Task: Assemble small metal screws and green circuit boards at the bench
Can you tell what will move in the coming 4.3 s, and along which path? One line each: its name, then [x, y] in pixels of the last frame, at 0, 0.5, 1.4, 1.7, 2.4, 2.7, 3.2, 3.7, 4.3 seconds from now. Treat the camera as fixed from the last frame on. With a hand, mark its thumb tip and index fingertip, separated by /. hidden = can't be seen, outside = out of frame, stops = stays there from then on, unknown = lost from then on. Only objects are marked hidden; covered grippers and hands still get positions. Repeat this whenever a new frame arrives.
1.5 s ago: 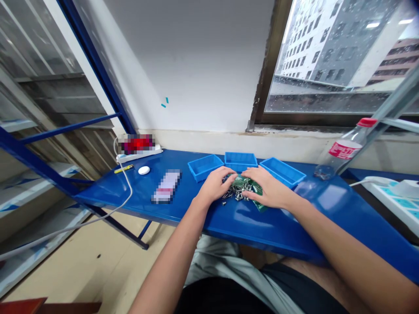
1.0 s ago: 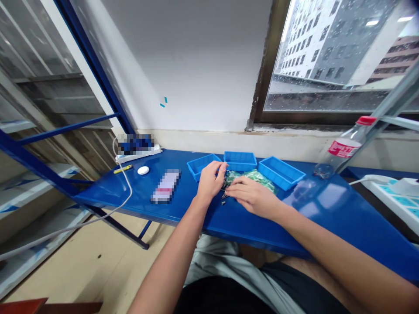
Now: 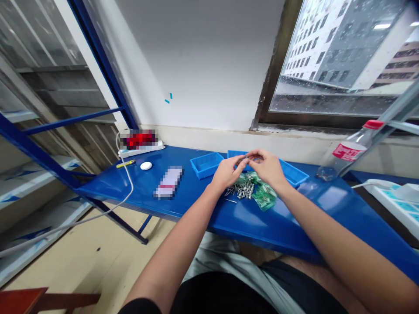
small metal screw: [246, 157] [242, 165] [243, 165] [243, 165] [235, 160] hidden hidden hidden hidden
thin metal nail: [230, 201] [230, 201] [230, 201] [230, 201] [230, 201] [230, 201] [230, 201] [228, 193] [243, 164]
left hand: [248, 162]/[250, 158] [242, 169]/[246, 165] [242, 169]/[245, 166] [241, 169]/[245, 165] [235, 161]/[232, 153] [223, 160]/[226, 157] [226, 163]/[234, 159] [228, 162]/[236, 160] [242, 164]/[242, 160]
right hand: [248, 160]/[246, 157] [245, 168]/[245, 166] [248, 169]/[243, 166] [245, 169]/[244, 167] [245, 168]/[243, 159] [246, 169]/[242, 162] [236, 190]/[235, 190] [238, 196]/[229, 193] [246, 166]/[246, 166]

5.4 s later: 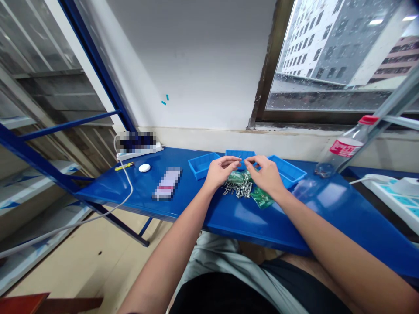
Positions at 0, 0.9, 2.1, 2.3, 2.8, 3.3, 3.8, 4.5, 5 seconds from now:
thin metal nail: [242, 161] [239, 163] [250, 148] [247, 154] hidden hidden hidden hidden hidden
small green circuit board: hidden hidden hidden hidden hidden hidden [236, 177] [238, 162] [240, 158]
left hand: [239, 163]/[239, 160] [239, 161]/[240, 160] [230, 154]/[232, 155] [229, 154]/[232, 157] [229, 154]/[232, 157] [230, 155]/[233, 158] [230, 155]/[233, 159] [236, 161]/[236, 156] [241, 164]/[234, 155]
right hand: [247, 163]/[244, 164] [244, 166]/[238, 164] [252, 154]/[251, 158] [250, 156]/[252, 163] [234, 183]/[233, 179] [237, 180]/[235, 180] [237, 180]/[235, 175] [243, 165]/[243, 162] [242, 165]/[245, 159]

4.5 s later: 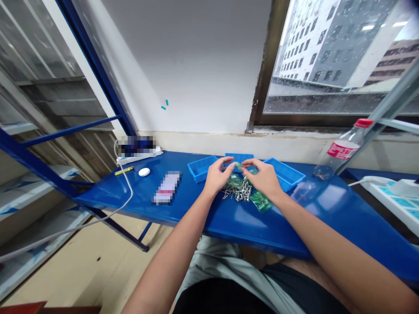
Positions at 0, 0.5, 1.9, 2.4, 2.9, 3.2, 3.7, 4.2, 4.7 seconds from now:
small green circuit board: [238, 166] [239, 161] [237, 164] [245, 162] [238, 163] [236, 164] [231, 162] [261, 156] hidden
left hand: [235, 165]/[235, 160] [240, 168]/[234, 158] [239, 167]/[241, 165] [246, 176]/[244, 164] [239, 167]/[240, 165] [239, 167]/[237, 161] [233, 162]/[226, 160] [245, 175]/[244, 170] [248, 182]/[248, 182]
right hand: [242, 169]/[242, 166] [241, 169]/[244, 162] [243, 166]/[241, 163] [245, 163]/[249, 157] [243, 165]/[242, 163] [242, 167]/[242, 166] [243, 166]/[242, 161] [266, 158]/[264, 154] [264, 162]/[265, 163]

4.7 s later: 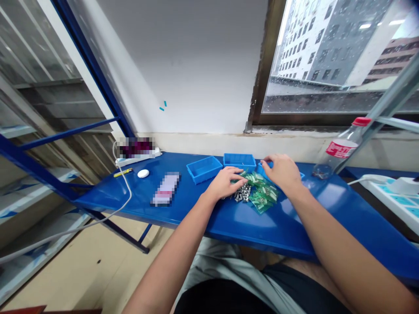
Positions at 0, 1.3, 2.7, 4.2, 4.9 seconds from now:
left hand: [247, 182]/[247, 182] [239, 170]/[242, 165] [240, 169]/[235, 163] [244, 173]/[242, 164] [239, 168]/[233, 160]
right hand: [263, 162]/[264, 163] [247, 162]/[244, 163] [243, 167]/[242, 160] [242, 170]/[245, 164] [242, 167]/[244, 164]

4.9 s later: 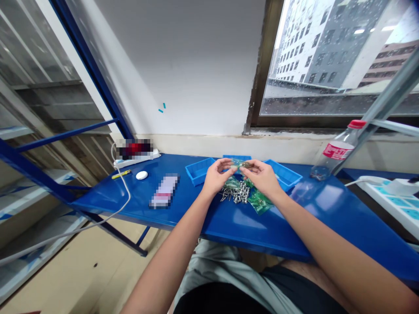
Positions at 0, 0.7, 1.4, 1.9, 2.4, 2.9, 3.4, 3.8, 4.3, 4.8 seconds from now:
small green circuit board: hidden hidden hidden hidden [245, 176] [242, 169] [237, 166] [238, 165] [238, 165] [237, 171]
right hand: [241, 169]/[242, 166] [241, 169]/[245, 159] [264, 165]/[264, 160] [241, 182]/[239, 180] [246, 175]/[240, 175] [247, 166]/[246, 164] [239, 172]/[241, 164] [240, 171]/[243, 164] [240, 170]/[241, 164] [241, 172]/[240, 170]

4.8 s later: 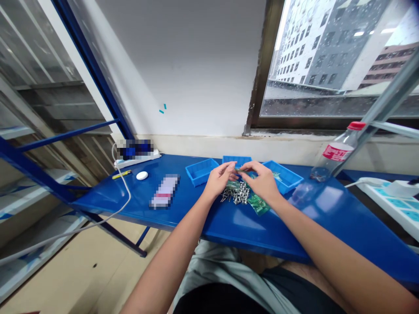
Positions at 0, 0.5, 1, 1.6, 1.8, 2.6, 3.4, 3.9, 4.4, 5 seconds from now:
small green circuit board: [237, 172] [238, 165] [237, 167] [237, 167] [238, 166] [236, 165] [254, 158] [262, 155] [268, 164] [276, 175]
left hand: [234, 166]/[237, 164] [237, 171]/[235, 167] [240, 174]/[241, 169] [238, 172]/[234, 165] [238, 173]/[233, 165] [235, 169]/[234, 165] [238, 174]/[239, 170] [236, 173]/[238, 172] [234, 173]/[236, 173] [232, 171]/[236, 169]
right hand: [241, 173]/[240, 171] [240, 170]/[241, 164] [243, 167]/[240, 168] [239, 172]/[239, 170] [240, 171]/[243, 167] [240, 171]/[243, 163] [254, 160]/[256, 157] [267, 158]/[262, 153] [274, 161]/[271, 158] [237, 186]/[234, 184]

